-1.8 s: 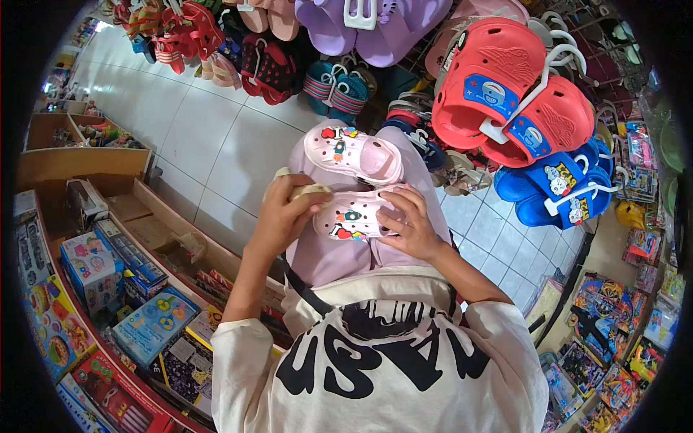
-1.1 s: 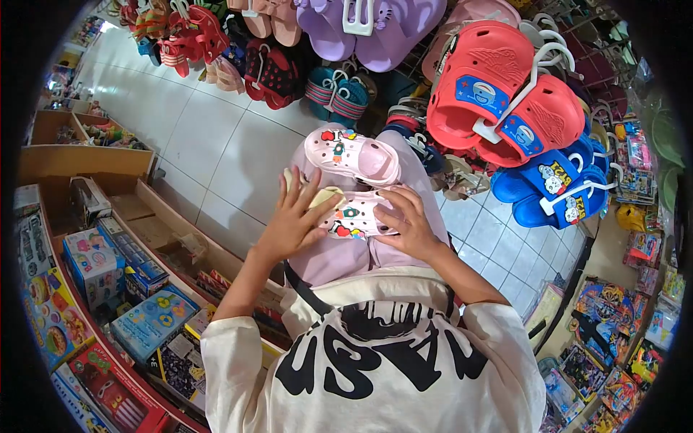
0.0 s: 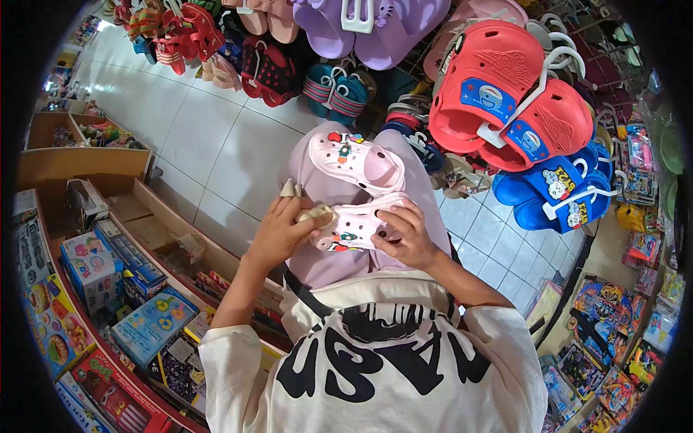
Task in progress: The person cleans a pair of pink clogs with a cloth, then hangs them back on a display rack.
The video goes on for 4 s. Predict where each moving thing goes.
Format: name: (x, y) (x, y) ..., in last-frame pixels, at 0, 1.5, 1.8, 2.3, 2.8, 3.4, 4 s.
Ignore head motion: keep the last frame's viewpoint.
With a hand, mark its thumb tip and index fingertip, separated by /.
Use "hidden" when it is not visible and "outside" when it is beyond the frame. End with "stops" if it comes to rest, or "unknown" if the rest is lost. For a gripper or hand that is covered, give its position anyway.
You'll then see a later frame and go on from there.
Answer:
pink clog with charms: (358, 225) (353, 217) (353, 212) (360, 196) stops
pale yellow cloth: (310, 211) (303, 204) (299, 216) (320, 195) (280, 210) (309, 191) (303, 166)
left hand: (316, 234)/(327, 217) (307, 216)/(312, 207) (300, 225)/(303, 215) (327, 208)/(327, 194) (335, 205)/(339, 187) (318, 193)/(318, 177) (298, 174)/(301, 163)
right hand: (379, 241)/(370, 239) (372, 240)/(366, 209) (373, 236)/(365, 199) (378, 219)/(371, 175) (377, 216)/(374, 174) stops

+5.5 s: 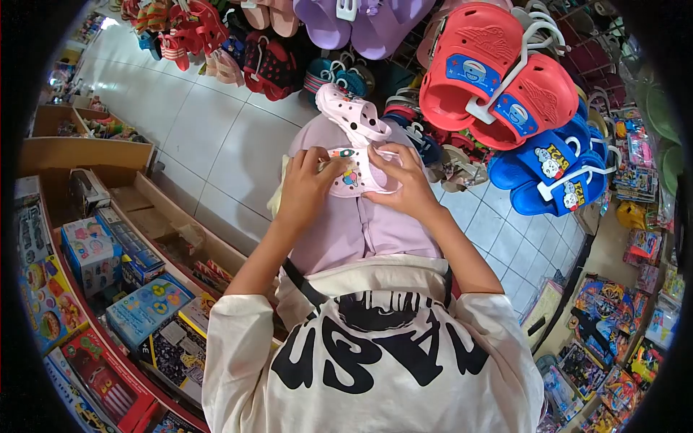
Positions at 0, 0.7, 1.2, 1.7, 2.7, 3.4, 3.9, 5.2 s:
pink clog with charms: (355, 173) (360, 169) (363, 171) (361, 171) (355, 175) (359, 174) (358, 180) (362, 197)
pink clog with charms: (352, 113) (352, 113) (352, 113) (352, 113) (352, 113) (352, 113) (352, 113) (356, 128)
pale yellow cloth: (279, 192) (284, 195) (286, 193) (287, 193) (280, 187) (285, 187) (304, 170) (285, 186)
left hand: (335, 177)/(346, 161) (363, 184)/(326, 170) (361, 187)/(334, 169) (356, 189)/(346, 169) (337, 209)/(335, 201) (339, 198)/(331, 194) (297, 156)/(298, 159) (256, 152)/(263, 159)
right hand: (370, 197)/(367, 151) (368, 197)/(368, 151) (369, 198)/(368, 152) (370, 197)/(368, 153) (368, 195)/(370, 149) (382, 202)/(370, 143) (384, 192)/(373, 161) (392, 170)/(396, 134)

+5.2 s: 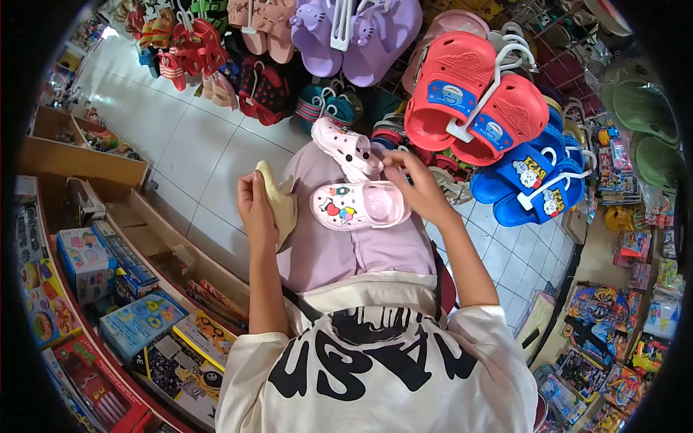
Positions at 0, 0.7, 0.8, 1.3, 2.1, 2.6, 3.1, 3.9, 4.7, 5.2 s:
pink clog with charms: (348, 149) (355, 164) stops
pale yellow cloth: (280, 205) (274, 205) (274, 202) (329, 173) (311, 170) (296, 160) (311, 167) (292, 162) (278, 183) (276, 179)
left hand: (254, 172)/(260, 179) (246, 174)/(253, 178) (247, 171)/(254, 175) (342, 186)/(343, 171) (324, 194)/(329, 183) (329, 194)/(334, 184) (328, 192)/(327, 182) (305, 171)/(302, 159) (346, 180)/(346, 169) (344, 158)/(339, 149)
right hand: (380, 189)/(383, 156) (393, 197)/(378, 193) (395, 197)/(379, 185) (362, 197)/(364, 156) (363, 184)/(362, 153) (362, 176)/(361, 148) (363, 181)/(361, 152) (361, 188)/(358, 154) (361, 191)/(361, 157) (359, 194)/(371, 155)

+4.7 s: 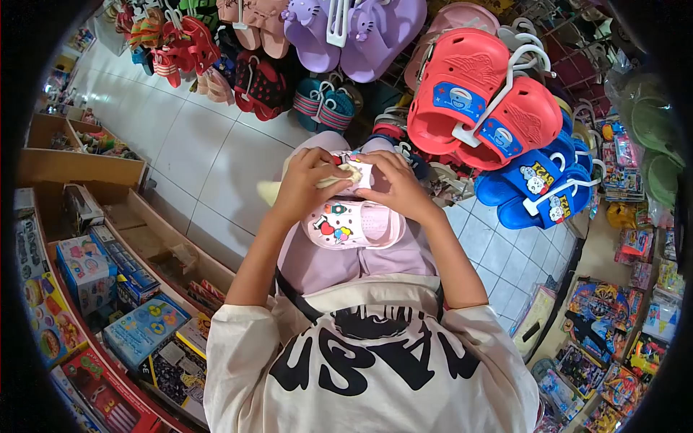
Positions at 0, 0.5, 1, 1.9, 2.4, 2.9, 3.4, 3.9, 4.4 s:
pale yellow cloth: (274, 188) (272, 185) (268, 184) (324, 162) (274, 186) (274, 173) (273, 180) (317, 158) (316, 156)
left hand: (345, 184)/(345, 173) (343, 161)/(338, 151) (336, 163)/(329, 156) (337, 176)/(340, 168) (333, 159)/(330, 152) (335, 176)/(337, 165) (344, 163)/(337, 156) (338, 161)/(332, 156) (339, 158)/(332, 158)

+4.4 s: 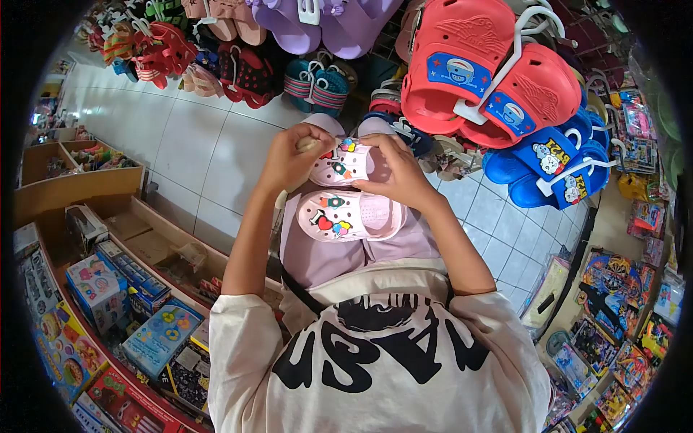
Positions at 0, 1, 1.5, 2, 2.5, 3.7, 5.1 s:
pink clog with charms: (354, 161) (355, 164) (352, 167) (339, 184) (332, 188) (341, 180) (346, 180)
pale yellow cloth: (306, 145) (318, 158) (289, 147) (268, 176) (269, 171) (259, 202) (268, 188)
left hand: (331, 145)/(324, 145) (330, 163)/(331, 158) (331, 172)/(332, 161) (315, 185)/(315, 174) (307, 186)/(306, 180) (326, 171)/(319, 165) (331, 156)/(323, 154)
right hand: (357, 186)/(364, 143) (357, 188)/(360, 143) (356, 192)/(355, 143) (348, 209)/(343, 160) (344, 210)/(333, 169) (351, 201)/(346, 167) (356, 205)/(352, 186)

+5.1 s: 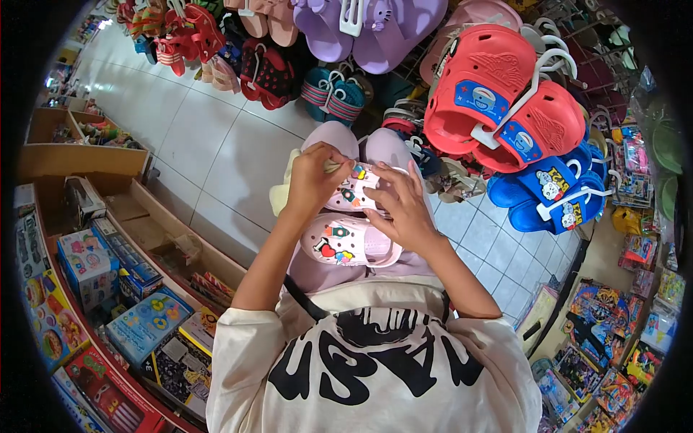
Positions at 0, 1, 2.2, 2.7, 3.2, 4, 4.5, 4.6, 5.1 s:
pale yellow cloth: (284, 186) (283, 182) (286, 180) (287, 172) (287, 181) (334, 171) (333, 171) (282, 179) (264, 180)
left hand: (349, 163)/(342, 161) (359, 172)/(351, 168) (363, 175)/(354, 171) (363, 183)/(360, 175) (361, 164)/(354, 161) (324, 181)/(328, 174) (330, 178)/(330, 172) (325, 174)/(325, 171) (213, 150)/(230, 131)

